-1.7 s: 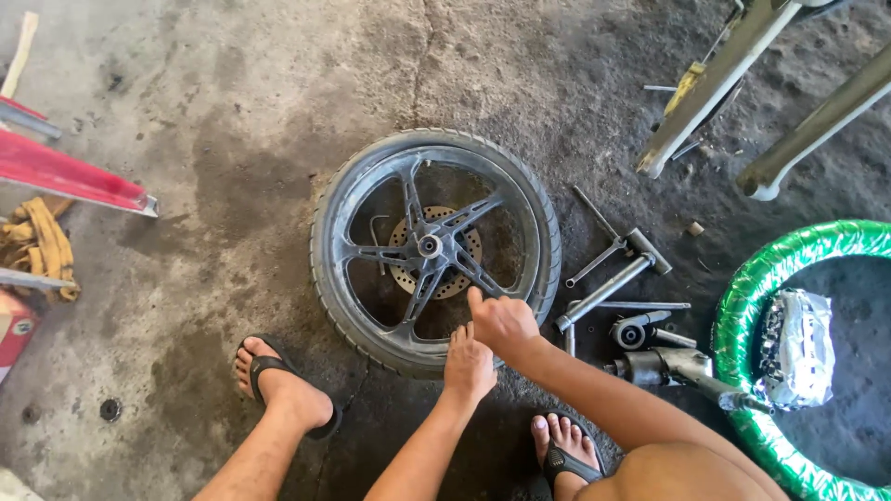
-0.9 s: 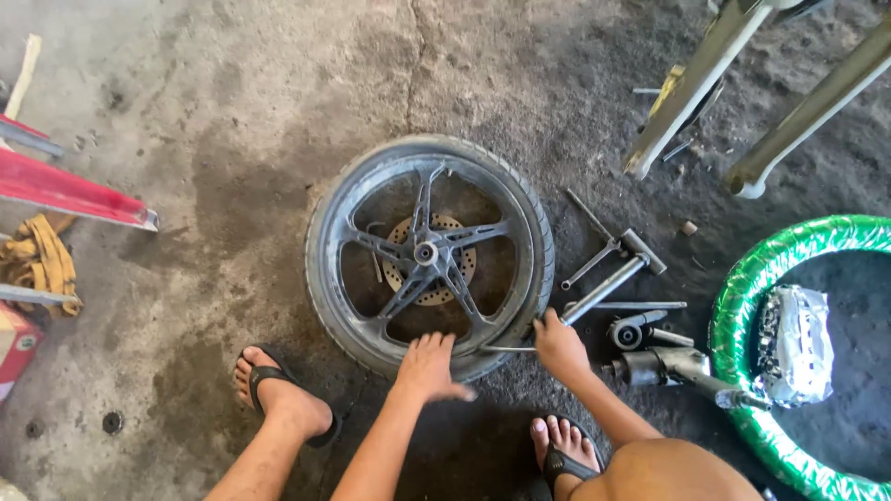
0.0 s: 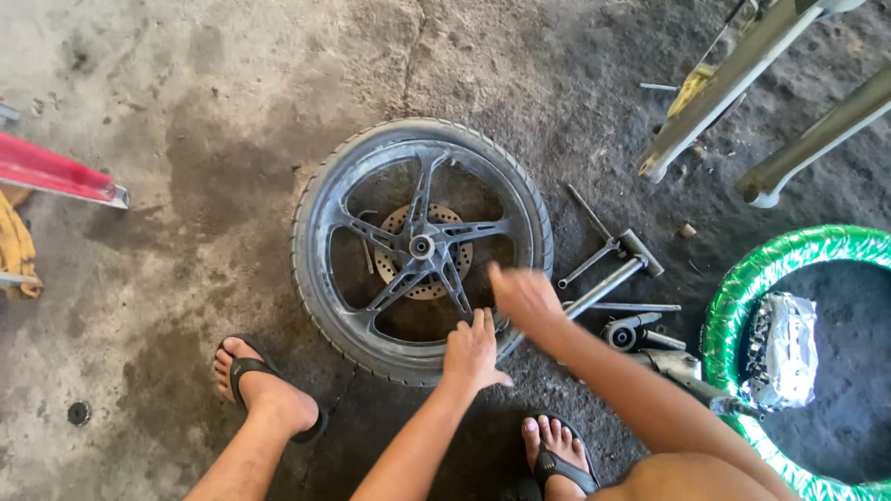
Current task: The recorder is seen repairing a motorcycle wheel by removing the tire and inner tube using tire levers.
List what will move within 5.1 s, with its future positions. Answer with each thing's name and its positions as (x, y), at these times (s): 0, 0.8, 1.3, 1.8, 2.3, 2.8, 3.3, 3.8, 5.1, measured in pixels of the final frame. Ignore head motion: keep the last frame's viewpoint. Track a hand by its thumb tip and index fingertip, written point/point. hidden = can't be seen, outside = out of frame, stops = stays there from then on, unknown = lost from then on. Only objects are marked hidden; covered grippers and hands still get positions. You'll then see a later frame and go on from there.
metal tire lever: (504, 323) (508, 365) (480, 334) (496, 319) (532, 346) (516, 344) (514, 328) (512, 312) (493, 345)
left hand: (505, 383)/(482, 314) (478, 349)/(459, 336) (487, 370)/(451, 337) (463, 383)/(446, 327) (496, 349)/(473, 303) (506, 360)/(481, 326) (498, 353)/(496, 325) (463, 386)/(464, 332) (476, 375)/(470, 326)
right hand: (504, 290)/(499, 269) (529, 389)/(518, 363) (491, 347)/(493, 339) (502, 270)/(509, 267) (552, 362)/(545, 343) (547, 376)/(526, 339) (482, 320)/(475, 295) (526, 289)/(527, 280) (484, 293)/(483, 286)

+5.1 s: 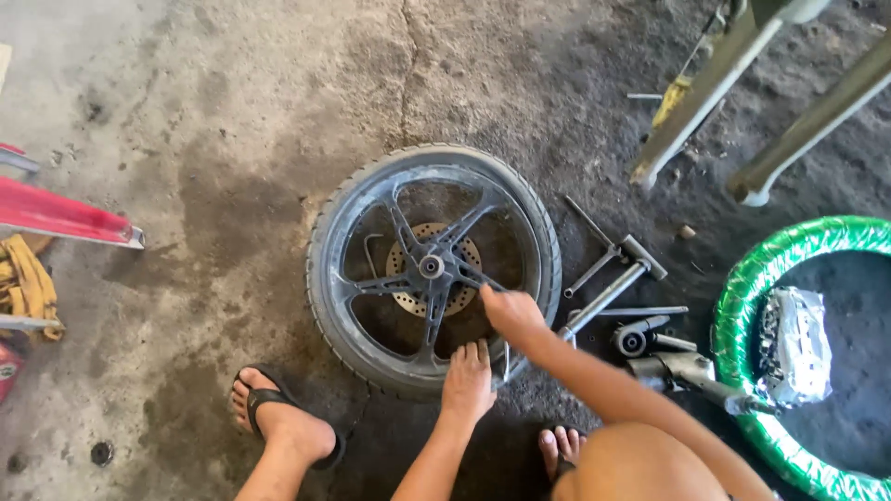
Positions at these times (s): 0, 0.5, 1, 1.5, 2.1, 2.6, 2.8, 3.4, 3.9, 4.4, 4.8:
metal tire lever: (505, 355) (518, 369) (511, 363) (507, 349) (503, 332) (522, 365) (522, 366) (522, 360) (513, 366) (520, 334) (530, 364)
left hand: (491, 385)/(481, 337) (495, 375)/(475, 349) (502, 375)/(479, 350) (493, 382)/(481, 342) (478, 394)/(468, 345) (506, 369)/(487, 328) (507, 371)/(489, 344) (508, 369)/(489, 347) (509, 382)/(494, 352) (468, 407)/(469, 347) (507, 371)/(497, 334)
right hand: (492, 303)/(490, 297) (546, 405)/(527, 365) (527, 382)/(514, 356) (481, 353)/(485, 344) (496, 271)/(503, 272) (547, 384)/(534, 360) (547, 393)/(535, 363) (552, 390)/(529, 355) (495, 326)/(500, 323) (536, 313)/(540, 306) (564, 395)/(544, 362)

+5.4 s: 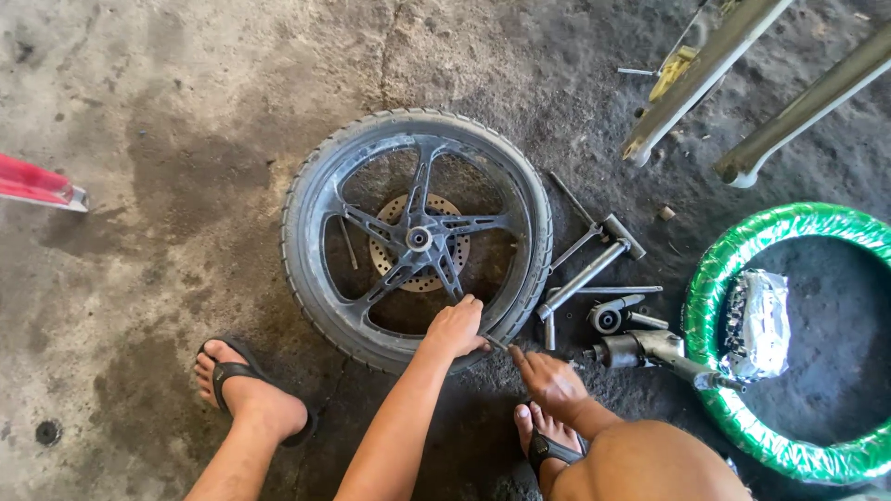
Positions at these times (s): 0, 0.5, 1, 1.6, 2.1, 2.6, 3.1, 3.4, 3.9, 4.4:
metal tire lever: (503, 345) (495, 344) (484, 314) (538, 333) (519, 331) (519, 330) (507, 317) (500, 309) (517, 347) (527, 324)
left hand: (485, 349)/(475, 313) (486, 350)/(476, 316) (468, 366)/(463, 326) (496, 347)/(479, 295) (512, 335)/(482, 318) (510, 332)/(481, 312) (502, 361)/(483, 308) (470, 379)/(467, 320) (500, 343)/(475, 315) (485, 349)/(474, 312)
right hand: (534, 372)/(514, 342) (510, 364)/(508, 355) (475, 261)/(478, 260) (564, 348)/(559, 328) (556, 362)/(533, 328) (550, 365)/(531, 326) (471, 273)/(473, 265) (510, 267)/(514, 262) (544, 373)/(533, 348) (546, 355)/(530, 325)

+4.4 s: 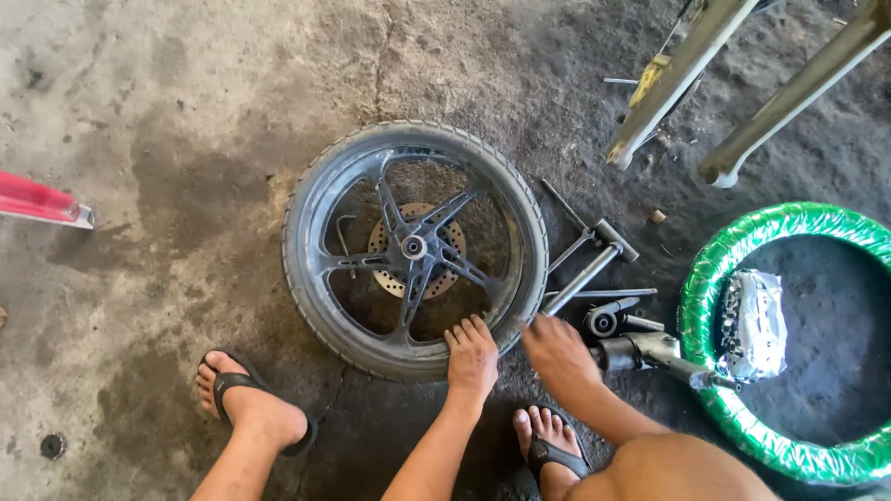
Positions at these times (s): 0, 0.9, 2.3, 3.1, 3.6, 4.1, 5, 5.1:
metal tire lever: (523, 324) (565, 369) stops
left hand: (484, 351)/(472, 314) (458, 390)/(455, 333) (412, 374)/(414, 369) (410, 381)/(410, 370) (397, 371)/(400, 367) (418, 356)/(394, 364) (396, 352)/(391, 350) (390, 350)/(387, 351)
right hand: (543, 355)/(527, 325) (512, 327)/(484, 307) (405, 328)/(411, 321) (407, 326)/(408, 319) (396, 325)/(399, 318) (394, 322)/(398, 318) (387, 318)/(390, 314) (384, 317)/(389, 314)

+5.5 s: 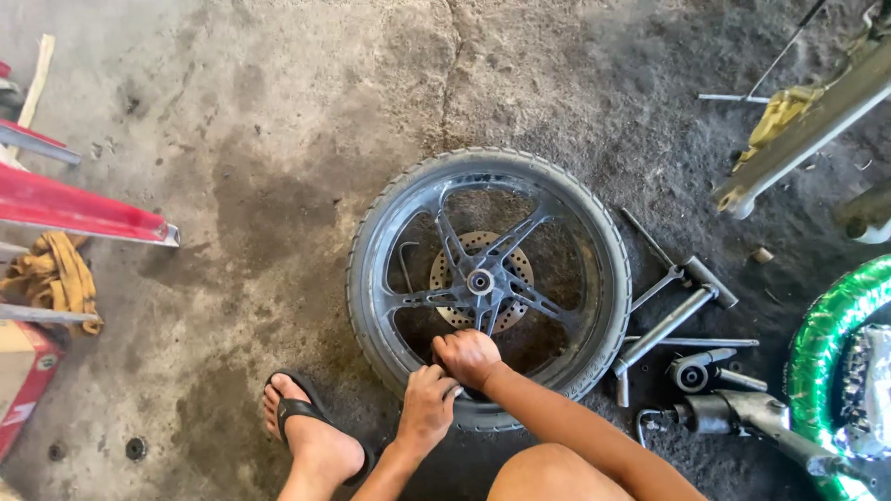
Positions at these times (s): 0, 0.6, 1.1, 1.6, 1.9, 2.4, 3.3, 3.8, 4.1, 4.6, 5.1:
black rubber inner tube: hidden hidden hidden hidden hidden (456, 389) (460, 391) (404, 367) (395, 330) (386, 281) (420, 286)
left hand: (457, 390)/(456, 387) (418, 384)/(415, 363) (455, 428)/(442, 389) (460, 431)/(443, 406) (446, 417)/(428, 407) (448, 389)/(430, 387) (465, 376)/(447, 385) (477, 404)/(466, 411) (443, 373)/(429, 368) (396, 304)/(372, 284) (431, 277)/(423, 286)
right hand: (439, 355)/(446, 352) (434, 354)/(445, 351) (442, 353)/(444, 348) (437, 353)/(447, 351) (432, 353)/(441, 350) (434, 348)/(439, 347) (430, 346)/(437, 342) (435, 347)/(437, 344) (422, 340)/(431, 334) (480, 366)/(455, 338) (472, 361)/(464, 336)

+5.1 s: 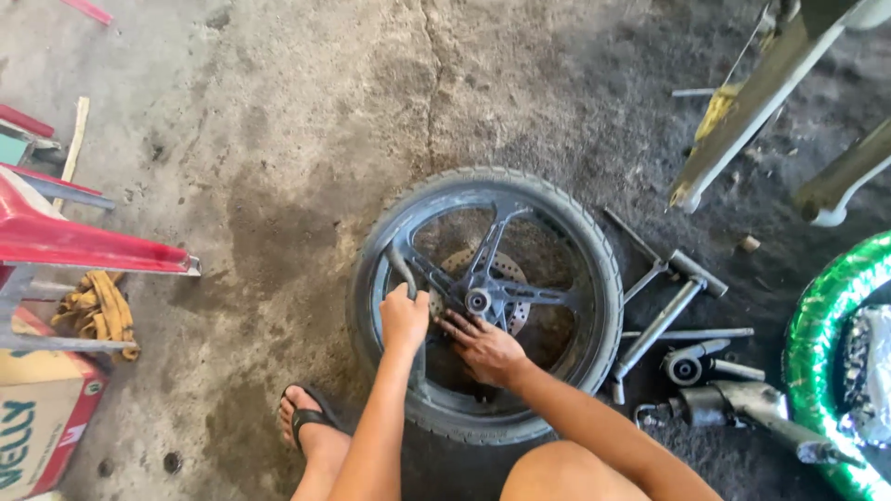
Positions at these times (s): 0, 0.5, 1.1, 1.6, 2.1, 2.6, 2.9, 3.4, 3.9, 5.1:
motorcycle wheel with tire: (480, 303) (483, 304) (486, 301) (485, 303) (485, 304) (473, 303) (474, 301) (468, 302) (459, 305) (448, 315)
black rubber inner tube: (412, 299) (479, 328) (460, 247) (458, 285) (459, 315) (473, 407) (414, 391) (373, 282) (384, 319) (487, 414)
left hand: (421, 290)/(415, 299) (484, 454)/(468, 448) (468, 267)/(443, 234) (473, 266)/(443, 252) (484, 275)/(480, 269) (410, 487)/(407, 484) (316, 476)/(311, 470) (323, 292)/(321, 282) (491, 240)/(467, 217) (453, 479)/(451, 475)
right hand: (468, 368)/(460, 345) (470, 357)/(458, 341) (457, 369)/(454, 341) (452, 373)/(436, 337) (457, 370)/(445, 352) (452, 372)/(452, 349) (453, 376)/(435, 345) (482, 359)/(458, 343) (499, 330)/(514, 309) (487, 327)/(501, 309)

